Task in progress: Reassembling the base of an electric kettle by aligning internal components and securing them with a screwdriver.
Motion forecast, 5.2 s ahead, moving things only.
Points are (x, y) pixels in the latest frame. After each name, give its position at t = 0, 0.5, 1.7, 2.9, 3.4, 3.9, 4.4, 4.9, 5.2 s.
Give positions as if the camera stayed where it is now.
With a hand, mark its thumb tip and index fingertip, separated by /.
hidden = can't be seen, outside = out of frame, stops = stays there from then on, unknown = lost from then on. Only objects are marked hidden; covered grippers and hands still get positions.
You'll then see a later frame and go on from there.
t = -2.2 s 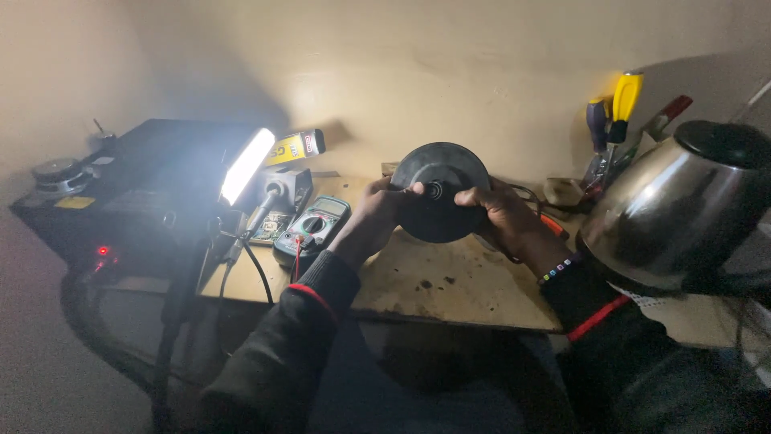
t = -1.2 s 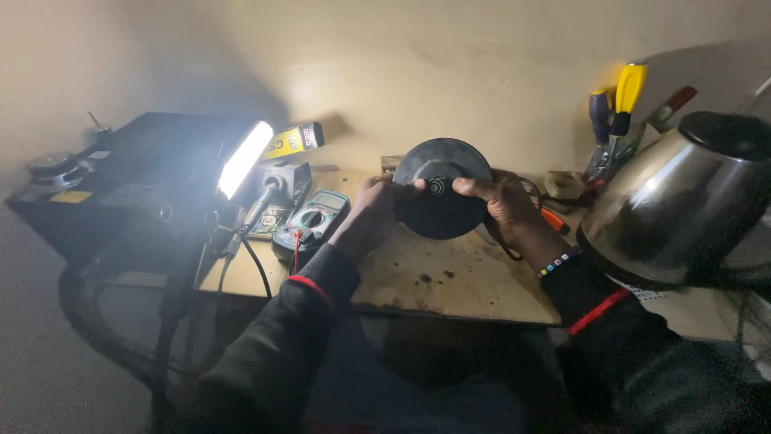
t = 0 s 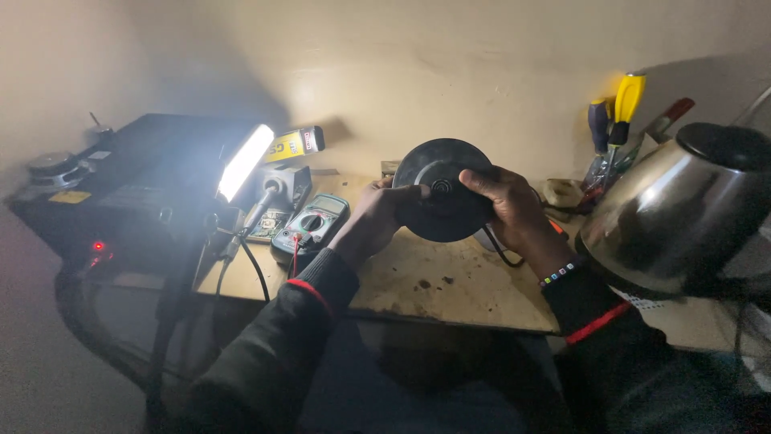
round black kettle base cover: (443, 190) (438, 186) (435, 183) (431, 182) (432, 183) (432, 182) (435, 177) (427, 176) (435, 168)
black kettle connector with power cord: (442, 187) (434, 185) (438, 178) (434, 182) (432, 180) (431, 180) (441, 174) (433, 170) (417, 188)
left hand: (428, 189)/(424, 184) (420, 185)/(415, 180) (401, 186)/(411, 181) (409, 167)/(420, 169) (413, 173)/(416, 174) (415, 175)/(410, 167) (388, 170)/(414, 164) (406, 158)/(433, 166) (400, 175)/(416, 156)
right hand: (438, 169)/(447, 171) (458, 164)/(468, 175) (444, 191)/(454, 165) (425, 210)/(453, 158) (427, 210)/(457, 159) (428, 210)/(457, 159) (440, 194)/(453, 163) (422, 218)/(442, 157) (435, 190)/(454, 155)

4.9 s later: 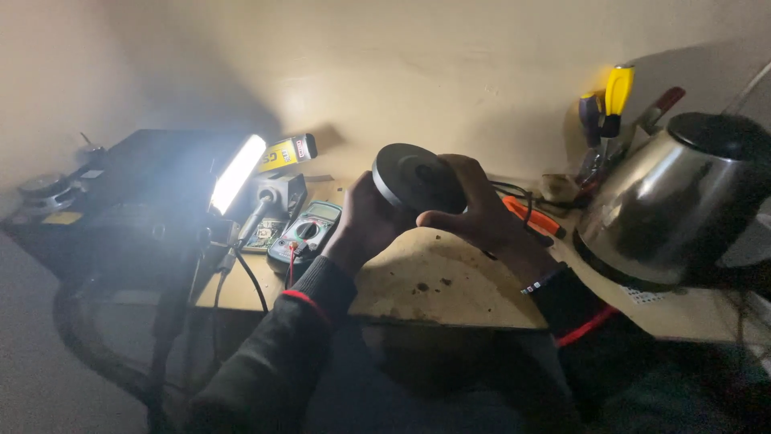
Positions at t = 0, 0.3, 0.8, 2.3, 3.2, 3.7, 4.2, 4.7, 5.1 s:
round black kettle base cover: (419, 180) (426, 171) (463, 136) (442, 205) stops
black kettle connector with power cord: (424, 174) (410, 192) (423, 185) (416, 187) (416, 193) (420, 192) (426, 193) (419, 191) (405, 186)
left hand: (397, 162)/(425, 169) (392, 179)/(407, 160) (394, 191)/(407, 157) (426, 205)/(405, 152) (441, 219)/(422, 162) (431, 210)/(418, 160) (419, 206)/(415, 155) (431, 209)/(414, 159) (417, 196)/(391, 150)
right hand: (415, 222)/(433, 160) (427, 194)/(445, 157) (509, 135)/(471, 139) (487, 172)/(489, 177) (435, 209)/(433, 185) (432, 207)/(435, 181) (435, 204)/(437, 178) (434, 202)/(430, 176) (480, 189)/(488, 182)

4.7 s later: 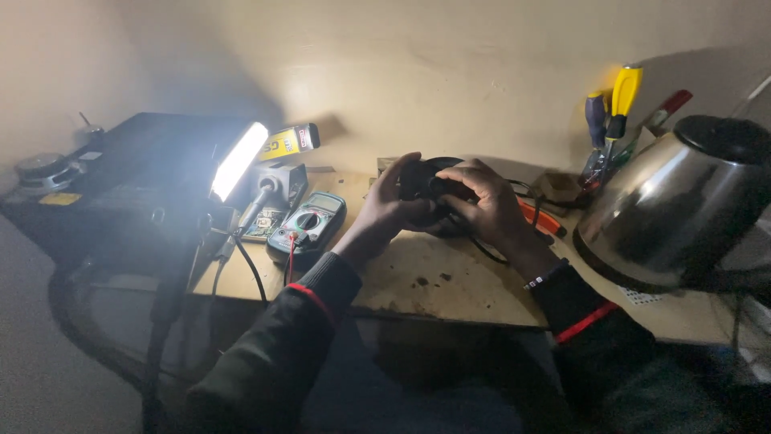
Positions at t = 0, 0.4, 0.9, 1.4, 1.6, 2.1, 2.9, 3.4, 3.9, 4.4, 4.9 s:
round black kettle base cover: (447, 198) (447, 198) (449, 196) (446, 173) (449, 156) (423, 165) (414, 162) (433, 144) (449, 155) (452, 158) (453, 161)
black kettle connector with power cord: (424, 184) (411, 178) (401, 160) (376, 159) (380, 157) (393, 166) (389, 164) (392, 169) (403, 169) (408, 172) (409, 171)
left hand: (436, 202)/(420, 152) (422, 189)/(397, 142) (407, 177)/(405, 158) (390, 178)/(384, 153) (398, 178)/(377, 138) (405, 179)/(387, 135) (404, 181)/(400, 154) (404, 180)/(404, 161) (415, 182)/(414, 170) stops
right hand: (439, 196)/(436, 170) (484, 185)/(493, 178) (479, 188)/(489, 177) (475, 168)/(478, 152) (467, 178)/(471, 155) (439, 205)/(443, 176) (431, 211)/(431, 180) (444, 182)/(447, 175) (419, 186)/(440, 184) (418, 192)/(432, 191) (420, 195)/(435, 190)

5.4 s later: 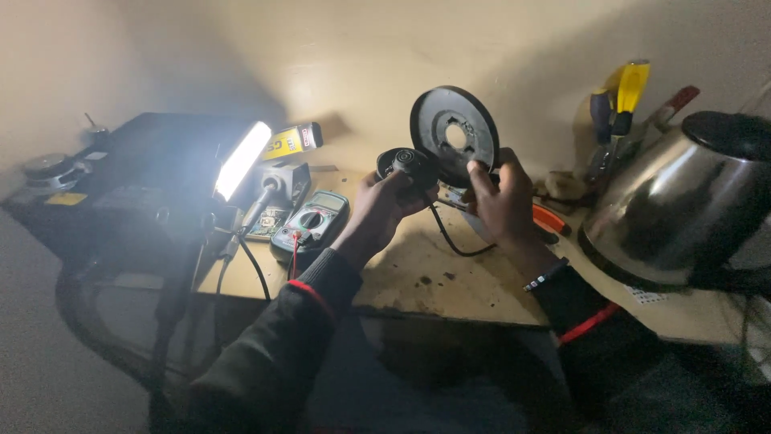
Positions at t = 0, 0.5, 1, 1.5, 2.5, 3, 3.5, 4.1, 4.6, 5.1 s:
round black kettle base cover: (455, 136) (444, 144) (433, 151) (422, 162) (432, 163) (430, 167) stops
black kettle connector with power cord: (407, 171) (409, 170) (414, 171) (407, 176) (424, 166) (433, 160) stops
left hand: (419, 173)/(417, 166) (420, 174)/(416, 164) (423, 178)/(422, 168) (426, 186)/(426, 176) (419, 185)/(424, 162) (408, 167)/(433, 161) (358, 138)/(430, 141) (389, 135)/(432, 144) (403, 164)/(423, 162) (408, 172)/(415, 170)
right hand: (481, 159)/(485, 164) (489, 167)/(481, 157) (452, 188)/(459, 159) (438, 194)/(433, 162) (451, 178)/(464, 144) (465, 174)/(471, 141) (467, 175)/(470, 142) (462, 177)/(467, 145) (460, 183)/(454, 159) (458, 180)/(459, 152)

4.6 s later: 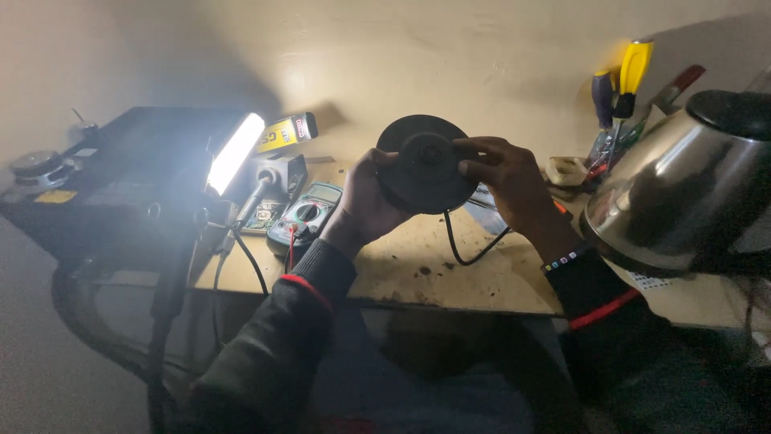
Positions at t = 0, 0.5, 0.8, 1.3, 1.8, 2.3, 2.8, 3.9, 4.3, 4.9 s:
black kettle connector with power cord: (429, 154) (431, 155) (432, 156) (436, 160) (436, 166) (439, 169) (440, 173) (436, 172) (438, 171) (420, 158)
left hand: (397, 155)/(418, 152) (403, 163)/(410, 160) (415, 162)/(409, 156) (421, 167)/(413, 160) (429, 160)/(422, 162) (432, 167)/(425, 166) (432, 169)/(426, 166) (429, 171)/(422, 167) (431, 159)/(418, 169) (416, 152)/(407, 160)
right hand: (456, 172)/(450, 148) (455, 170)/(455, 141) (460, 167)/(459, 140) (459, 162)/(461, 150) (455, 162)/(478, 154) (458, 164)/(468, 122) (455, 167)/(465, 124) (449, 175)/(464, 125) (455, 164)/(466, 122) (446, 155)/(453, 130)

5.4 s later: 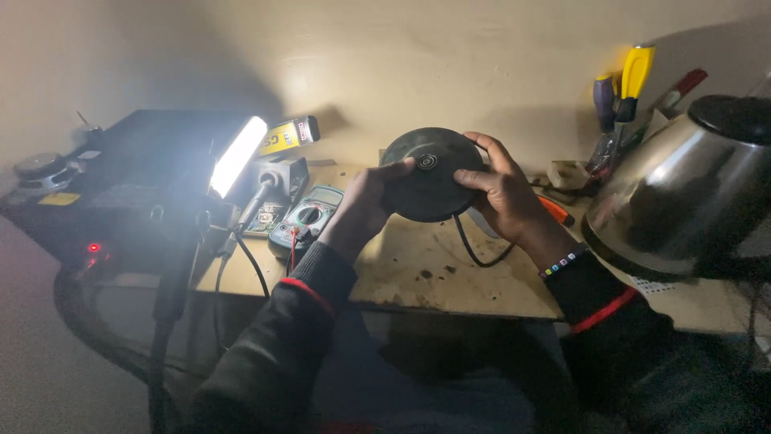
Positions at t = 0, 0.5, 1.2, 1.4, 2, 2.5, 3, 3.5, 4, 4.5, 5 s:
round black kettle base cover: (431, 174) (431, 172) (437, 173) (436, 171) (420, 180) (425, 176) (425, 182) (422, 186) (425, 188) (428, 191) (430, 194)
black kettle connector with power cord: (428, 163) (428, 164) (432, 170) (431, 169) (430, 173) (429, 175) (428, 180) hidden hidden hidden hidden
left hand: (421, 156)/(415, 164) (423, 160)/(416, 168) (428, 166)/(420, 163) (423, 166)/(418, 164) (389, 139)/(416, 159) (409, 188)/(408, 163) (414, 178)/(413, 173) (416, 188)/(411, 178) (416, 191)/(415, 183) stops
right hand: (445, 173)/(459, 132) (455, 175)/(468, 131) (450, 166)/(471, 125) (454, 162)/(465, 146) (420, 211)/(420, 179) (416, 215)/(427, 171) (423, 215)/(430, 168) (421, 170)/(423, 164) (424, 170)/(426, 167) stops

